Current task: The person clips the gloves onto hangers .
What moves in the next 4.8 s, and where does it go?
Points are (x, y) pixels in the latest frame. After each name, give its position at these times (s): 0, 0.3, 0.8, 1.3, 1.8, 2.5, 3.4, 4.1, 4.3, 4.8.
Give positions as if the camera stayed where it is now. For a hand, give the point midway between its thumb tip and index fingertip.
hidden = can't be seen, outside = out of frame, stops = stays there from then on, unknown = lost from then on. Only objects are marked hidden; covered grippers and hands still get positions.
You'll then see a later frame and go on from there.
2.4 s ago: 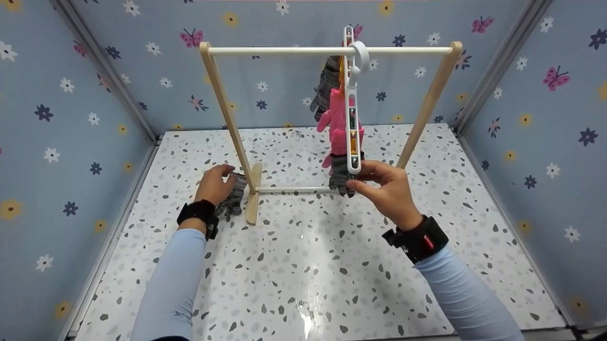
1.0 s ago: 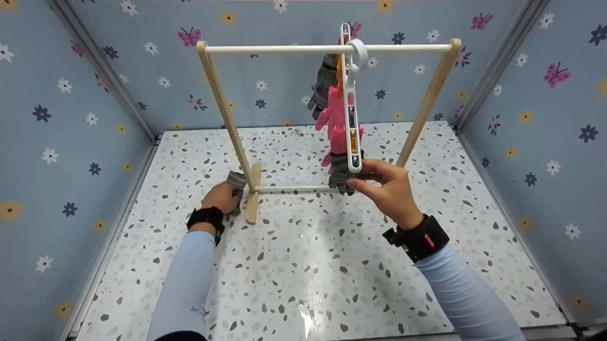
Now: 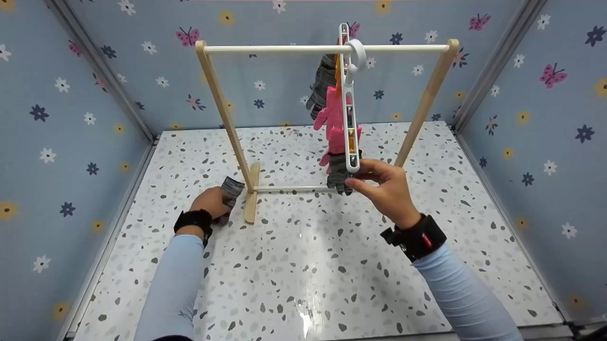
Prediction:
gray striped knit glove: (230, 196) (227, 198) (227, 200) (228, 200) (225, 205) (225, 205) (220, 198) (215, 189) (214, 187) (215, 184)
left hand: (224, 199) (220, 198) (218, 185) (219, 192) (219, 198) (220, 199) (215, 183) (209, 174) (207, 171) (206, 167)

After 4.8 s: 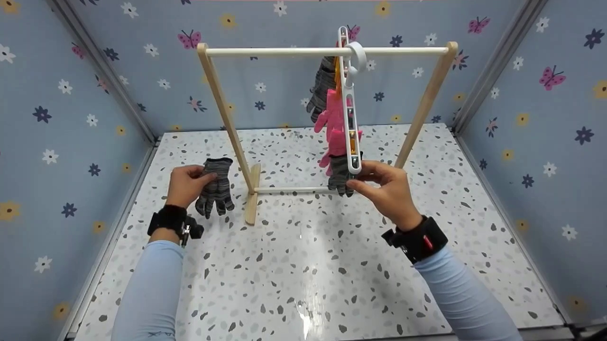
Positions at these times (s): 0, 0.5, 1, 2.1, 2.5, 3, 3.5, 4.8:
gray striped knit glove: (216, 186) (218, 186) (225, 186) (239, 187) (243, 187) (250, 186) (260, 188) (288, 192)
left hand: (207, 169) (209, 171) (212, 173) (229, 173) (234, 173) (242, 173) (252, 176) (279, 181)

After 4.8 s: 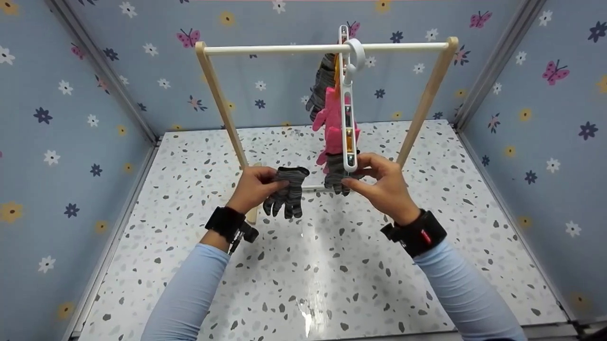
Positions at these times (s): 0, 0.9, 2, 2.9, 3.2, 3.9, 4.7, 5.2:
gray striped knit glove: (288, 190) (297, 195) (312, 200) (321, 202) (324, 203) (328, 204) (334, 202) (337, 199)
left hand: (279, 179) (288, 183) (303, 188) (311, 191) (312, 191) (317, 192) (322, 188) (326, 185)

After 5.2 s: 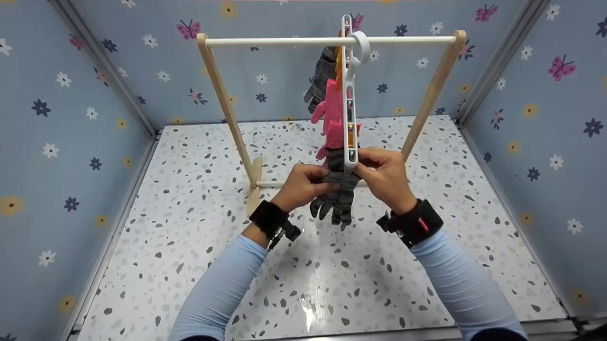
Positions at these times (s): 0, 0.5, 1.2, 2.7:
gray striped knit glove: (340, 194) (340, 194) (340, 196) (325, 185)
left hand: (329, 180) (330, 181) (329, 182) (312, 174)
right hand: (341, 156) (340, 158) (338, 161) (365, 159)

